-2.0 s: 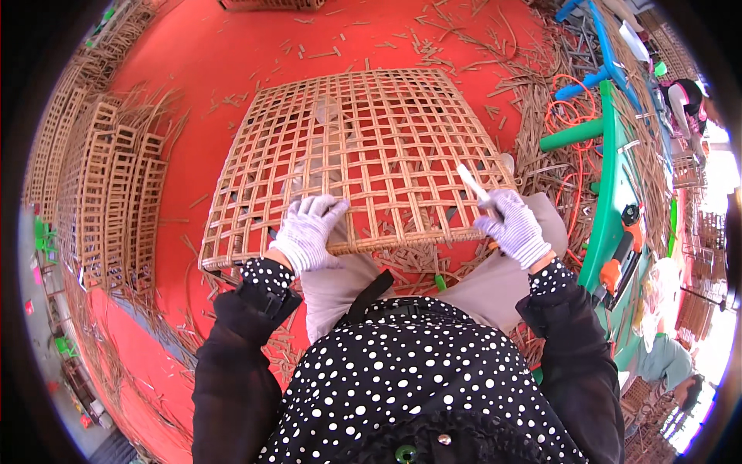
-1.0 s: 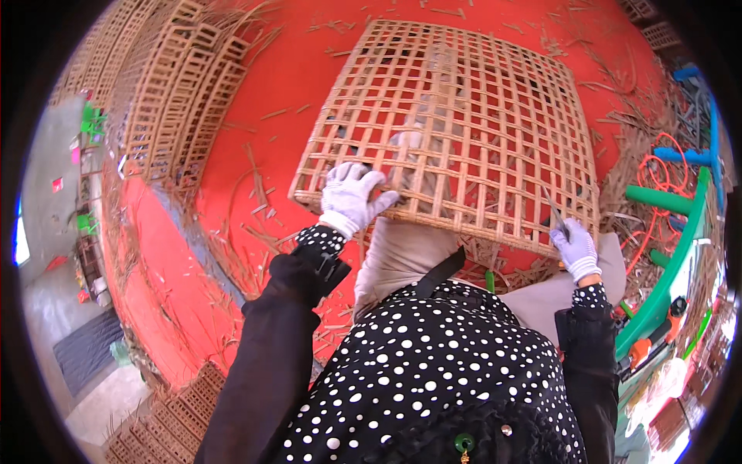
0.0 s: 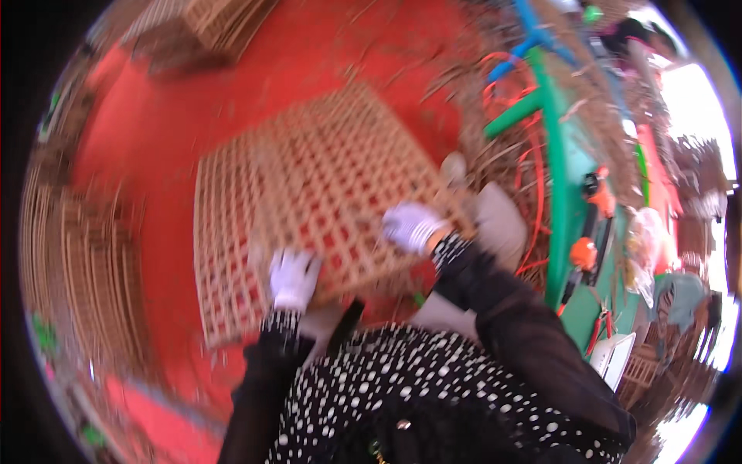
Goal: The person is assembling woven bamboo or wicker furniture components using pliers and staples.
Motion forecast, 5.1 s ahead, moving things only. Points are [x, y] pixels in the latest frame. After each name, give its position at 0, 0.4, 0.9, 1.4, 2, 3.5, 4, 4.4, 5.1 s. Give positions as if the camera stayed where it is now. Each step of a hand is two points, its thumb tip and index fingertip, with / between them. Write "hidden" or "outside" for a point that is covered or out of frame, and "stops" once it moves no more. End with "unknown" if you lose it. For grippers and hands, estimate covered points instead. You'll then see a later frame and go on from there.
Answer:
woven wicker lattice basket: [313, 203] [295, 219] [305, 213] [280, 231] [280, 223] [299, 238] [298, 237] [305, 236] [299, 232]
yellow-handled scissors: [383, 223] [458, 193] [449, 183] [456, 194] [462, 184] [409, 283] [401, 273] [426, 260] [397, 259]
left hand: [318, 263]/[313, 261] [329, 263]/[324, 251] [376, 244]/[368, 229] [358, 264]/[344, 251] [252, 296]/[240, 295] [402, 314]/[392, 285] [405, 318]/[373, 279] [399, 299]/[373, 278] [397, 304]/[367, 280]
right hand: [389, 236]/[394, 232] [444, 199]/[444, 195] [441, 192]/[437, 192] [452, 199]/[457, 212] [456, 195]/[462, 206] [395, 305]/[392, 276] [392, 307]/[394, 296] [396, 285]/[395, 274] [384, 293]/[390, 285]

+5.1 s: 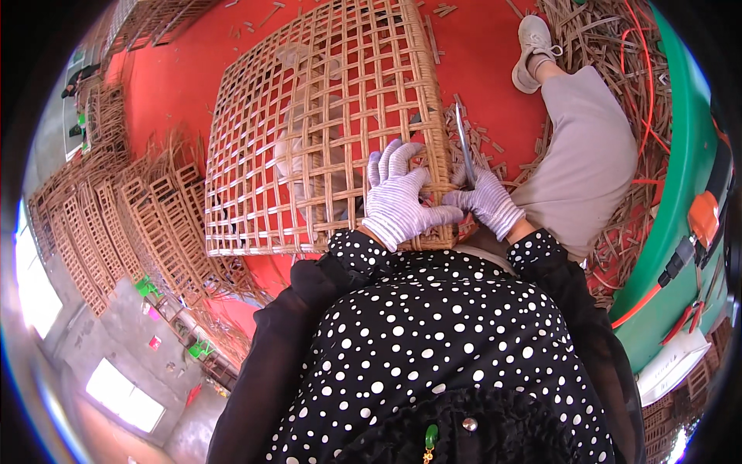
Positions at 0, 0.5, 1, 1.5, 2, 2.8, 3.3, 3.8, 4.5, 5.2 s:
woven wicker lattice basket: [325, 130] [322, 128] [321, 125] [323, 122] [322, 122] [325, 116] [328, 112] [330, 112] [325, 111] [320, 108]
yellow-handled scissors: [466, 153] [465, 139] [489, 129] [463, 122] [480, 119] [466, 112] [474, 85] [460, 87] [456, 76] [459, 70]
left hand: [455, 219]/[422, 180] [451, 185]/[413, 146] [445, 163]/[413, 134] [450, 155]/[411, 124] [449, 145]/[413, 121] [449, 127]/[415, 109] [432, 110]/[406, 77] [447, 112]/[404, 84] [435, 92]/[401, 74] [441, 90]/[407, 74]
right hand: [443, 199]/[455, 188] [437, 165]/[444, 164] [455, 137]/[456, 138] [441, 128]/[444, 137] [450, 121]/[448, 128] [444, 110]/[444, 116] [457, 75]/[449, 79] [433, 89]/[437, 98] [436, 68]/[431, 74] [434, 72]/[444, 81]

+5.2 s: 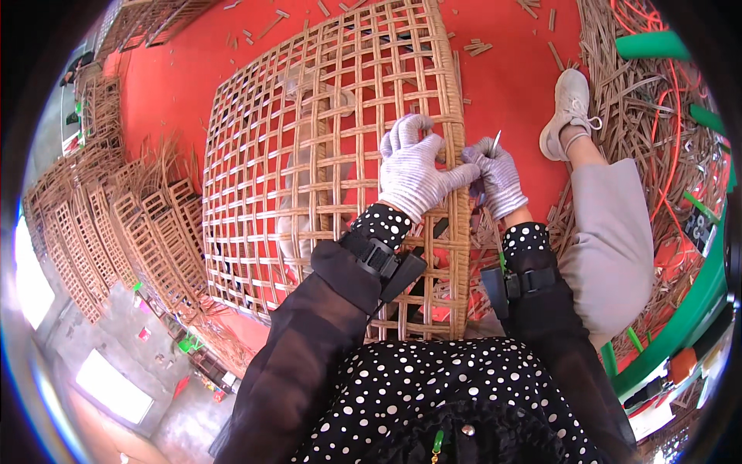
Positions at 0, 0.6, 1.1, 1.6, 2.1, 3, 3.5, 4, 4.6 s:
woven wicker lattice basket: [330, 180] [329, 173] [329, 149] [313, 147] [305, 166] [262, 216] [229, 238] [239, 229] [246, 230]
yellow-handled scissors: [494, 148] [483, 131] [502, 125] [579, 341] [527, 322] [523, 319] [514, 236] [427, 182] [347, 115]
left hand: [472, 176]/[435, 146] [476, 142]/[435, 116] [478, 133]/[448, 112] [469, 237]/[459, 180] [405, 254]/[410, 197] [331, 298]/[317, 250] [304, 322]/[277, 287] [302, 336]/[260, 316] [297, 347]/[264, 329]
right hand: [465, 146]/[474, 158] [459, 122]/[458, 130] [477, 116]/[479, 123] [647, 294]/[625, 284] [496, 325]/[489, 330] [494, 320]/[487, 326] [485, 237]/[475, 234] [402, 152]/[406, 158] [317, 109]/[325, 133]

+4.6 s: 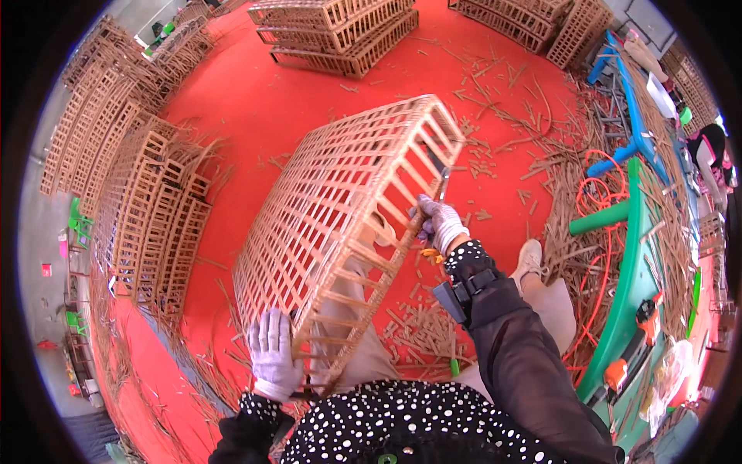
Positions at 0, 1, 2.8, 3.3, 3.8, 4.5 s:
woven wicker lattice basket: [339, 232] [368, 260] [416, 271] [396, 269] [395, 269] [401, 253]
yellow-handled scissors: [435, 209] [519, 278] [463, 295] [538, 300] [511, 304] [517, 251]
left hand: [294, 355]/[283, 318] [301, 313]/[282, 295] [354, 287]/[346, 275] [391, 322]/[373, 302] [480, 348]/[483, 316] [309, 314]/[280, 306]
right hand: [423, 197]/[416, 212] [523, 303]/[532, 274] [442, 326]/[451, 311] [522, 333]/[535, 310] [492, 348]/[508, 325] [497, 263]/[502, 263]

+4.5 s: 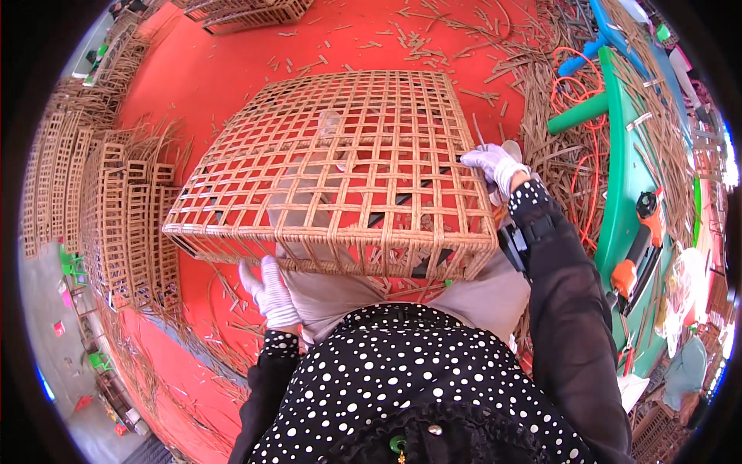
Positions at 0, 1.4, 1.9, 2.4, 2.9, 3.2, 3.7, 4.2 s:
woven wicker lattice basket: [348, 168] [294, 212] [297, 200] [295, 225] [299, 223] [301, 222] [306, 219] [319, 210]
yellow-handled scissors: [482, 145] [397, 227] [349, 186] [358, 235] [357, 232] [371, 248] [430, 189] [517, 167]
left hand: [268, 257]/[242, 258] [276, 315]/[263, 292] [281, 292]/[254, 284] [271, 315]/[250, 302] [304, 284]/[287, 266] [308, 294]/[292, 280] [380, 256]/[363, 234] [393, 257]/[378, 231]
right hand: [462, 161]/[469, 162] [381, 241]/[376, 222] [364, 208]/[364, 181] [375, 255]/[372, 232] [368, 253]/[361, 226] [383, 256]/[369, 230] [443, 226]/[438, 200] [501, 206]/[503, 168]

